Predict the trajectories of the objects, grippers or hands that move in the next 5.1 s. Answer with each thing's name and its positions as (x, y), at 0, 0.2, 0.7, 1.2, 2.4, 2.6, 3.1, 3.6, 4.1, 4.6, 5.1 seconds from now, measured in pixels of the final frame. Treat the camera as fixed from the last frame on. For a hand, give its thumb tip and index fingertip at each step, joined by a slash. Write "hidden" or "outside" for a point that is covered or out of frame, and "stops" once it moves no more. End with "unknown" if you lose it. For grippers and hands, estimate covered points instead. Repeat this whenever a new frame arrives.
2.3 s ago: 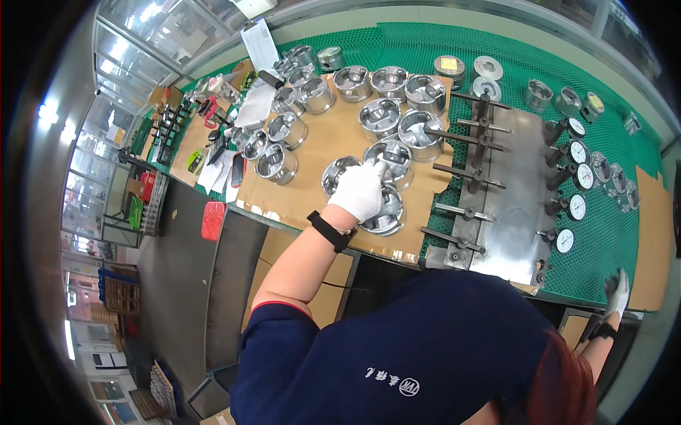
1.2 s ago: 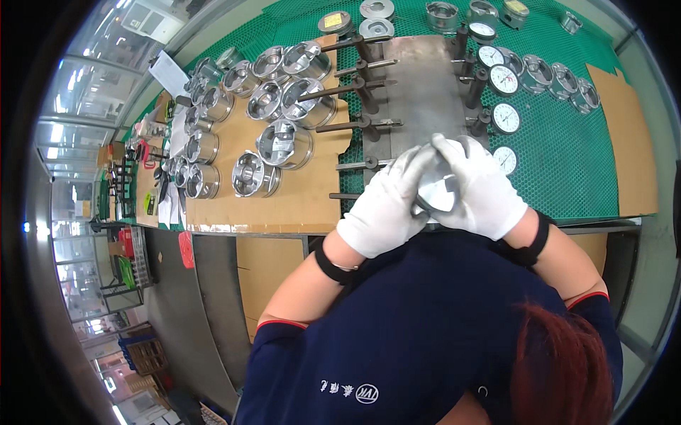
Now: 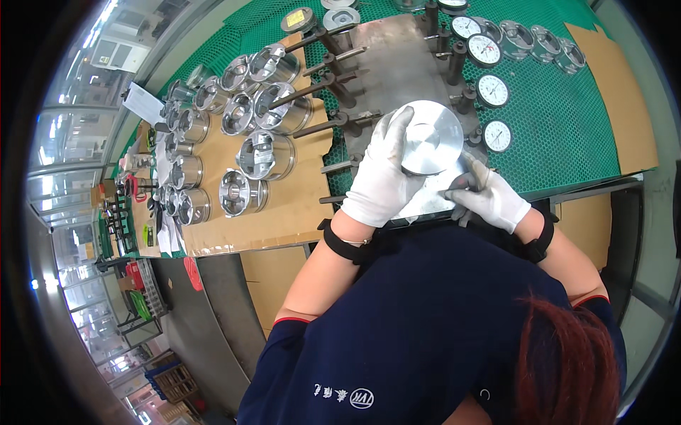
aluminium piston: (429, 138) (428, 137) (539, 142) (579, 98) (584, 82) stops
aluminium piston: (243, 193) (243, 193) (243, 193) (238, 195) (337, 191) (413, 179) (426, 162) (429, 140) (429, 138) (487, 173) (566, 87)
left hand: (431, 171)/(412, 110) (429, 170)/(411, 110) (484, 212)/(485, 137) (247, 193)/(221, 190) (315, 206)/(337, 195) (393, 221)/(385, 185) (422, 191)/(409, 131) (433, 170)/(412, 111) (435, 167)/(408, 109) (447, 191)/(450, 153) (279, 166)/(262, 158)
right hand: (452, 197)/(456, 153) (451, 196)/(457, 152) (552, 126)/(531, 111) (585, 104)/(580, 105) (461, 209)/(434, 130) (429, 222)/(423, 123) (452, 195)/(461, 131) (453, 194)/(456, 152) (450, 192)/(457, 152) (506, 168)/(494, 122) (574, 90)/(568, 97)

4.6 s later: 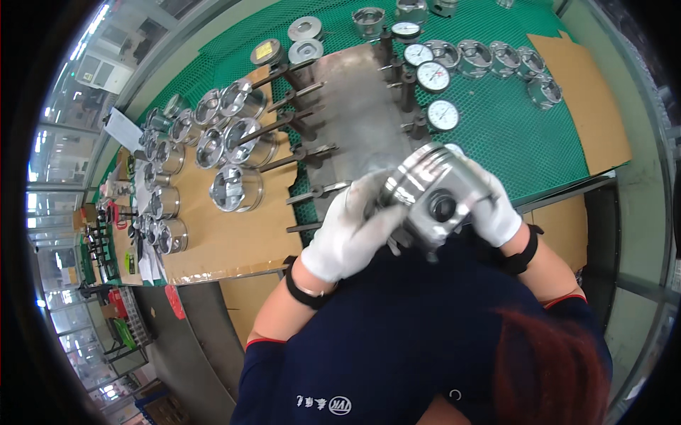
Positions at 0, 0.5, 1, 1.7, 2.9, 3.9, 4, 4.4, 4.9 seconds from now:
aluminium piston: (436, 197) (527, 99) (519, 87) stops
aluminium piston: (236, 189) (234, 191) (240, 228) (371, 204) (370, 170) (503, 94) (491, 91) (484, 87) (484, 87)
left hand: (397, 218)/(400, 181) (249, 199)/(233, 191) (249, 211)/(237, 222) (351, 227)/(345, 204) (390, 199)/(365, 142) (280, 225)/(282, 211) (268, 229)/(269, 217) (190, 230)/(182, 219) (167, 222)/(165, 204)
right hand: (458, 190)/(445, 147) (535, 101)/(529, 109) (527, 95)/(523, 97) (391, 237)/(385, 147) (410, 218)/(416, 175) (515, 98)/(512, 106) (507, 93)/(504, 102) (514, 107)/(509, 105) (570, 215)/(566, 217)

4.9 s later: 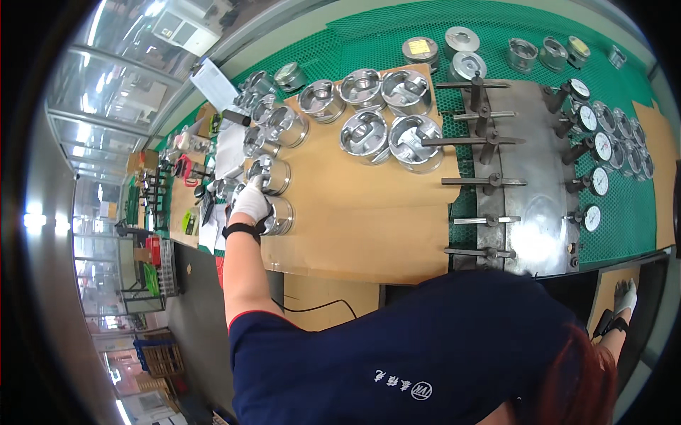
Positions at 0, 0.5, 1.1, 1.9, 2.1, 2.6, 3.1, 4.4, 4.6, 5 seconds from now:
aluminium piston: (240, 197) (292, 219) (344, 273) (549, 251) (557, 237) (555, 214) (555, 212) (615, 175) (585, 156) (593, 146)
aluminium piston: (275, 216) (336, 234) (395, 225) (395, 225) (395, 225) (395, 225) (395, 225) (395, 222) (388, 224) (370, 270)
aluminium piston: (270, 175) (326, 188) (371, 186) stops
left hand: (263, 198)/(264, 179) (337, 211)/(322, 193) (335, 246)/(322, 224) (532, 269)/(549, 214) (535, 259)/(547, 207) (538, 240)/(547, 186) (538, 237)/(549, 184) (415, 236)/(395, 220) (409, 224)/(388, 216) (376, 250)/(366, 256)
right hand: (634, 278)/(629, 279) (635, 244)/(631, 240) (640, 195)/(635, 183) (541, 266)/(554, 206) (554, 261)/(573, 208) (548, 262)/(553, 220) (547, 262)/(552, 219) (620, 179)/(610, 183) (587, 158)/(579, 170) (606, 167)/(603, 155)

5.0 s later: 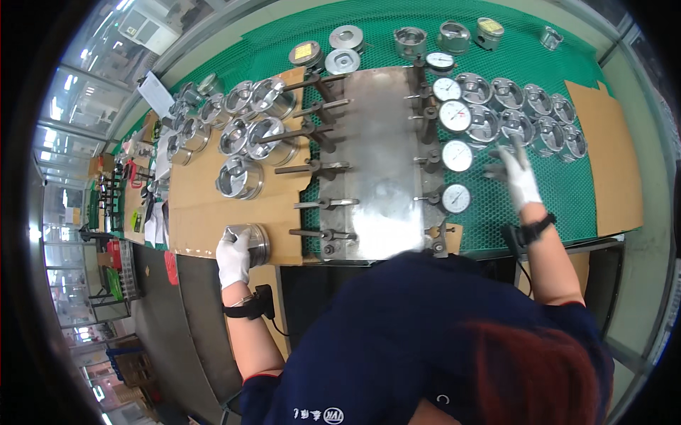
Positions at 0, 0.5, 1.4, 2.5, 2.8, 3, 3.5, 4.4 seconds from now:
aluminium piston: (247, 245) (368, 236) (393, 196) (412, 232) (546, 203) (578, 194) (578, 181) (582, 182)
aluminium piston: (239, 178) (239, 178) (239, 178) (239, 178) (239, 178) (246, 170) (235, 186) (376, 216)
left hand: (248, 228)/(245, 234) (335, 238)/(349, 229) (393, 226)/(384, 171) (380, 223)/(385, 197) (293, 158)/(280, 126) (251, 176)/(234, 163) (245, 176)/(231, 179) (359, 249)/(353, 200)
right hand: (503, 149)/(509, 138) (382, 281)/(388, 188) (407, 248)/(425, 207) (412, 270)/(432, 195) (564, 208)/(548, 192) (585, 198)/(578, 194) (590, 191)/(585, 189) (379, 245)/(378, 177)

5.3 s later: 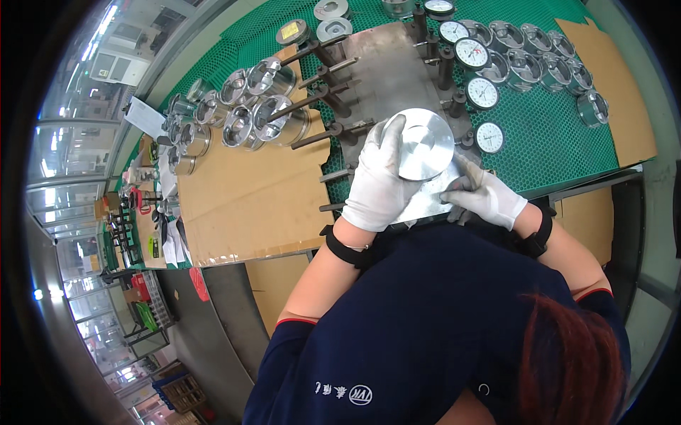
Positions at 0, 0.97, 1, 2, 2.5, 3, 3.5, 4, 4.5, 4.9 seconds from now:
aluminium piston: (421, 145) (570, 163) (582, 162) hidden hidden hidden hidden hidden hidden hidden
left hand: (424, 173)/(402, 117) (544, 239)/(546, 222) (576, 276)/(574, 268) (389, 365)/(381, 359) (365, 397)/(365, 392) (351, 390)/(351, 389) (347, 363)/(343, 362) (354, 372)/(355, 377) (344, 383)/(352, 379) (338, 396)/(340, 389)
right hand: (446, 199)/(452, 154) (580, 165)/(564, 136) (597, 163)/(582, 140) (562, 157)/(564, 150) (350, 324)/(342, 317) (346, 339)/(348, 331) (346, 336)/(342, 334) (346, 333)/(345, 331) stops

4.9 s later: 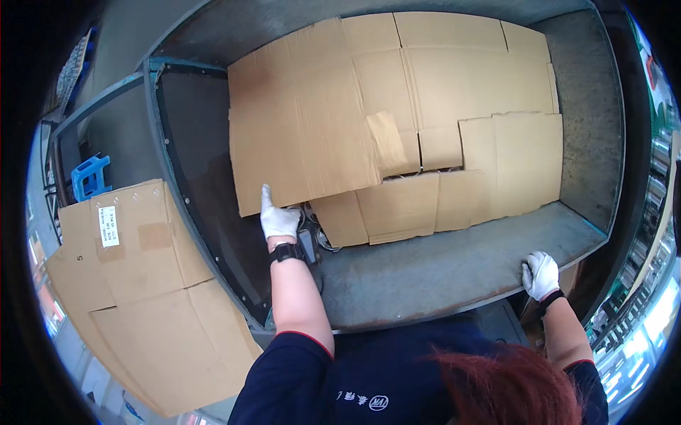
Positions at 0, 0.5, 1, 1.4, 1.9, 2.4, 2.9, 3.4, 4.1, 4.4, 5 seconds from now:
large brown cardboard sheet: (303, 122) (383, 162) (384, 168) (425, 178) (497, 100) stops
small brown cardboard sheet: (378, 210) (392, 226) (404, 239) (401, 284) (513, 183) (513, 183) hidden hidden hidden hidden hidden
pair of aluminium pistons: hidden hidden hidden hidden (340, 216) (340, 216) (343, 212) (348, 210) (350, 212) (351, 212) (366, 243)
left hand: (264, 188)/(276, 180) (306, 211)/(302, 201) (332, 195)/(309, 187) (399, 209)/(399, 194) (454, 201)/(441, 176) (314, 228)/(298, 211) (326, 227)/(304, 212) (327, 226)/(305, 213) (317, 234)/(302, 217) (325, 233)/(300, 217) (334, 236)/(304, 215)
right hand: (526, 268)/(527, 264) (524, 267)/(527, 265) (527, 266)/(527, 261) (527, 265)/(527, 260) (530, 263)/(530, 258) (396, 223)/(400, 210) (340, 218)/(368, 190) (342, 203)/(380, 194) (345, 201)/(376, 193) (347, 205)/(376, 192) (368, 255)/(385, 232)

